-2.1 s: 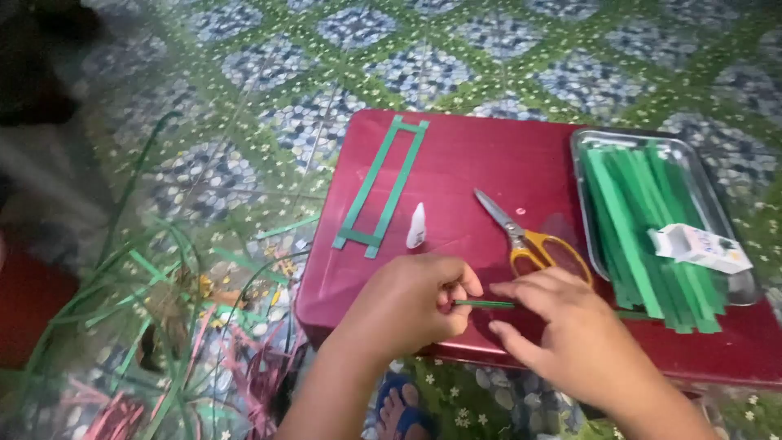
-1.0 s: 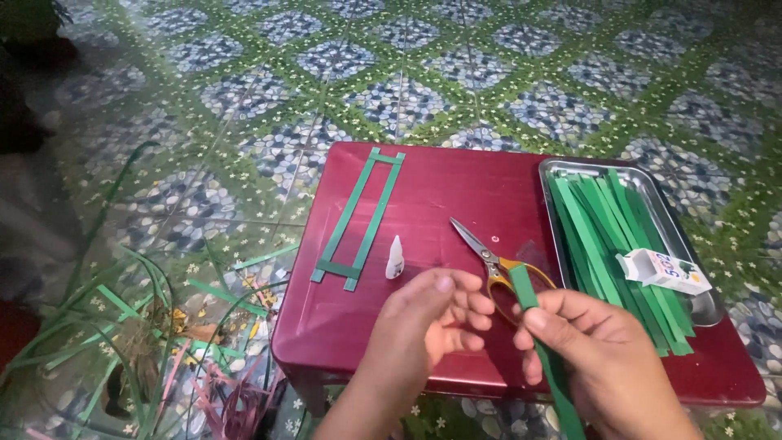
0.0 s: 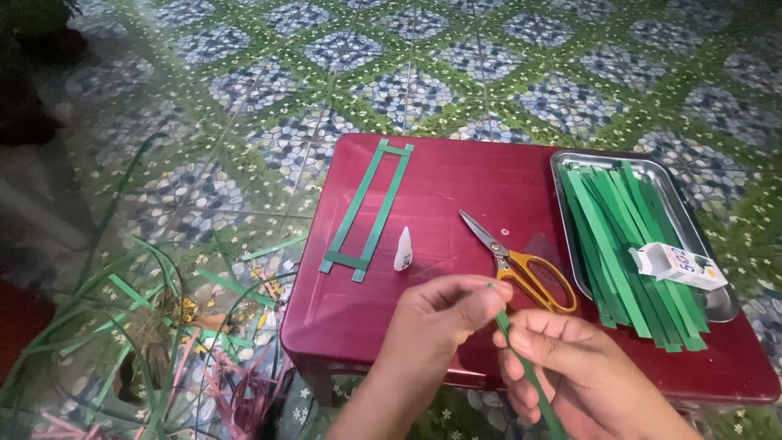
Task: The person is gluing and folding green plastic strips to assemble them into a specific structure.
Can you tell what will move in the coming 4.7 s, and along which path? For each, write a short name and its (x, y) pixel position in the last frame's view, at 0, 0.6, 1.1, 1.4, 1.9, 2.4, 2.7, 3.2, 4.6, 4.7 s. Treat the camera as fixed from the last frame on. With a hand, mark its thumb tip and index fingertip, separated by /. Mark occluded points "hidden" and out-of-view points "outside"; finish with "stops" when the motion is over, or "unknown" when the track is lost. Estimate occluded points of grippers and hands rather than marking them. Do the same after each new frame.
green plastic strip (doubled): (528, 369) (585, 362) (586, 366) (579, 363) (535, 372) (530, 374) (522, 355) (519, 358) (514, 339) (515, 338)
left hand: (500, 294)/(505, 290) (400, 302)/(406, 297) (436, 378)/(400, 365) (436, 402)/(397, 375) (501, 313)/(502, 313) (507, 317)/(492, 325) (501, 318)/(513, 288) (476, 303)/(477, 295) (480, 306)/(486, 281) (485, 309)/(489, 280)
right hand: (507, 334)/(517, 356) (568, 299)/(559, 304) (569, 299)/(558, 302) (562, 300)/(553, 305) (517, 329)/(510, 341) (522, 340)/(504, 335) (522, 341)/(501, 335) (515, 355)/(492, 340) (515, 355)/(515, 342) (514, 353)/(516, 340)

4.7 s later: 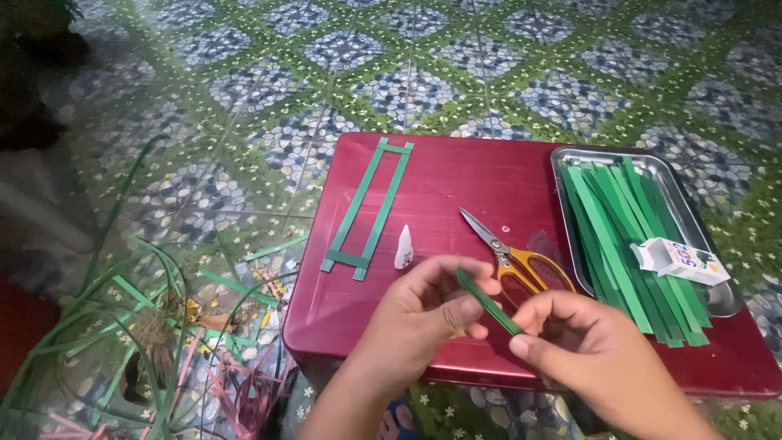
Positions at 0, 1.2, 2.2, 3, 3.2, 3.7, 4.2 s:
green plastic strip (doubled): (513, 331) (504, 327) (498, 309) (647, 346) (577, 352) (562, 367) (527, 334)
left hand: (482, 303)/(486, 274) (484, 295)/(484, 282) (428, 268)/(428, 262) (509, 315)/(531, 303) (514, 308)/(515, 278) (492, 299)/(501, 292) (492, 294)/(491, 279)
right hand: (514, 347)/(516, 334) (506, 341)/(501, 332) (557, 346)/(545, 340) (662, 240)/(639, 260) (554, 313)/(530, 348) (538, 329)/(494, 342) (524, 351)/(509, 332)

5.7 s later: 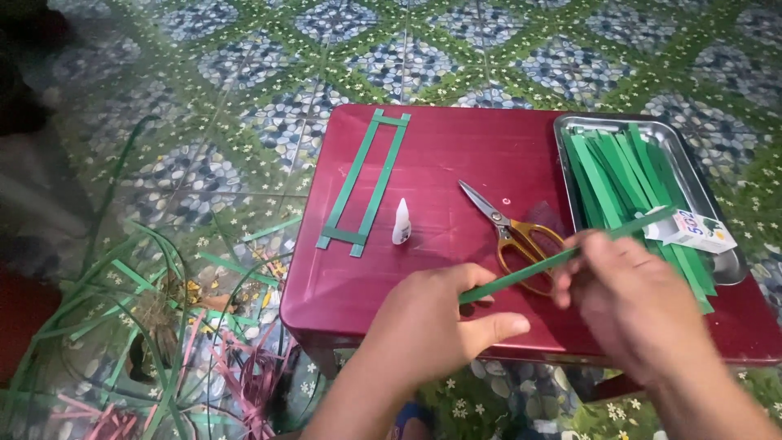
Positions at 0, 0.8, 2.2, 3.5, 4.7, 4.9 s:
green plastic strip (doubled): (560, 258) (480, 305) (494, 305) (611, 306) stops
small white glue bottle: (401, 230) (401, 230) (401, 230) (450, 249) (492, 291) (489, 293)
pointed white glue cap: (402, 207) (402, 207) (402, 207) (446, 233) (483, 255) (477, 255)
left hand: (523, 324)/(497, 299) (433, 318)/(439, 299) (440, 306)/(436, 296) (455, 255)/(445, 250) (487, 257)/(503, 255) (486, 257)/(495, 263)
right hand: (592, 240)/(574, 263) (478, 326)/(469, 287) (483, 320)/(486, 294) (493, 302)/(490, 266) (480, 313)/(475, 297) (477, 315)/(478, 307)

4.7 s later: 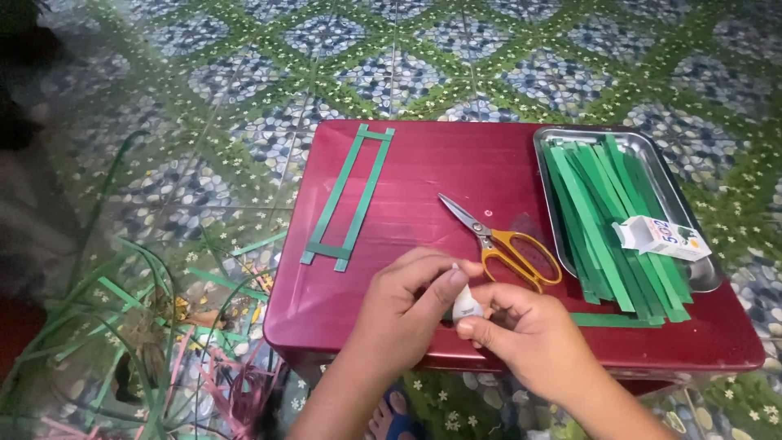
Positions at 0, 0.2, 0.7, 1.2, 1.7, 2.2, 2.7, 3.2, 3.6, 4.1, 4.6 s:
green plastic strip (doubled): (582, 320) (582, 320) (582, 320) (582, 320) (469, 322) (474, 316) (492, 316) (485, 313) (479, 312) stops
small white glue bottle: (467, 307) (464, 309) (484, 297) (497, 300) (501, 300) (509, 308) (487, 340) (490, 347) (490, 344) (480, 337) (473, 338)
pointed white glue cap: (457, 271) (451, 271) (393, 270) (388, 271) (382, 273) hidden hidden hidden hidden hidden hidden
left hand: (460, 273)/(478, 270) (460, 273)/(470, 279) (394, 268)/(396, 266) (413, 309)/(403, 303) (411, 333)/(412, 321) (419, 319)/(412, 308) (413, 315)/(410, 311) (413, 314)/(409, 313) (413, 314)/(409, 315) (416, 314)/(409, 318) (409, 313)/(407, 322)
right hand: (460, 327)/(455, 311) (457, 329)/(458, 321) (476, 319)/(472, 294) (490, 321)/(488, 295) (494, 321)/(492, 296) (502, 329)/(498, 300) (482, 359)/(478, 331) (491, 369)/(494, 356) (492, 362)/(498, 346) (483, 349)/(487, 332) (478, 347)/(478, 331)

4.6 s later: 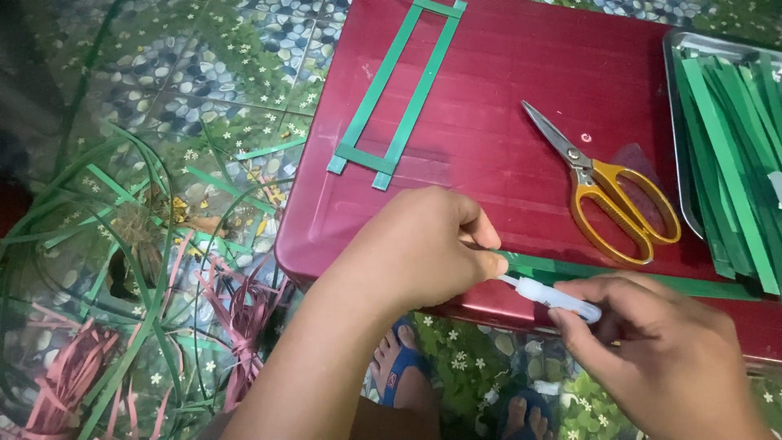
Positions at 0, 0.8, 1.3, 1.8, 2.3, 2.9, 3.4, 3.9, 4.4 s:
green plastic strip (doubled): (621, 276) (621, 277) (610, 271) (608, 271) (609, 272) (609, 271) (612, 271) (603, 271) (605, 271)
small white glue bottle: (558, 299) (555, 299) (557, 297) (560, 296) (557, 299) (567, 299) (573, 301) (581, 297) (612, 299)
right hand: (563, 311)/(566, 291) (561, 309)/(562, 289) (561, 309)/(564, 292) (563, 310)/(565, 291) (560, 314)/(564, 295) (569, 312)/(570, 295) (573, 309)/(573, 295) (579, 304)/(575, 293) (612, 320)/(603, 294)

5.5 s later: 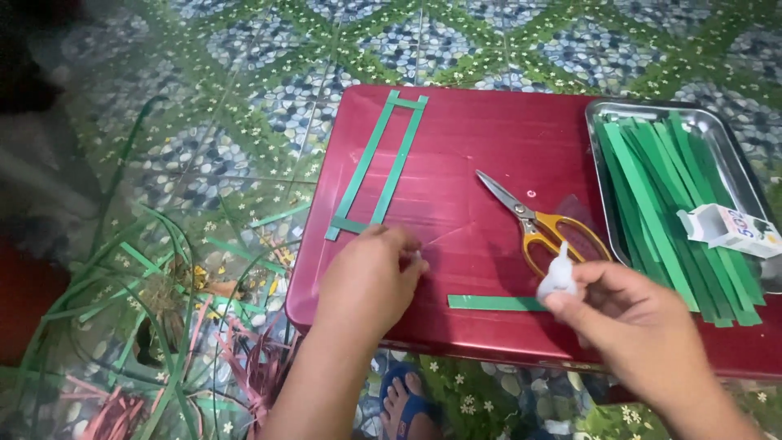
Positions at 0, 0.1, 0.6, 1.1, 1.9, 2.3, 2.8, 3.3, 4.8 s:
green plastic strip (doubled): (528, 303) (528, 303) (528, 303) (528, 303) (528, 303) (528, 303) (498, 303) (478, 303) (469, 302)
small white glue bottle: (560, 282) (545, 291) (519, 315) (520, 309) (416, 224) stops
pointed white glue cap: (417, 255) (422, 248) (499, 277) (510, 270) (415, 203) stops
left hand: (419, 264)/(415, 254) (425, 254)/(412, 256) (513, 289)/(503, 281) (522, 286)/(513, 283) (421, 226)/(408, 220) (427, 242)/(400, 208) (452, 288)/(435, 298) (461, 295)/(433, 296) (442, 287)/(443, 290)
right hand: (554, 308)/(554, 281) (540, 316)/(540, 289) (513, 337)/(512, 327) (513, 323)/(512, 317) (545, 299)/(540, 262) (532, 305)/(526, 281) (501, 314)/(492, 296) (501, 319)/(484, 306) (490, 323)/(476, 302)

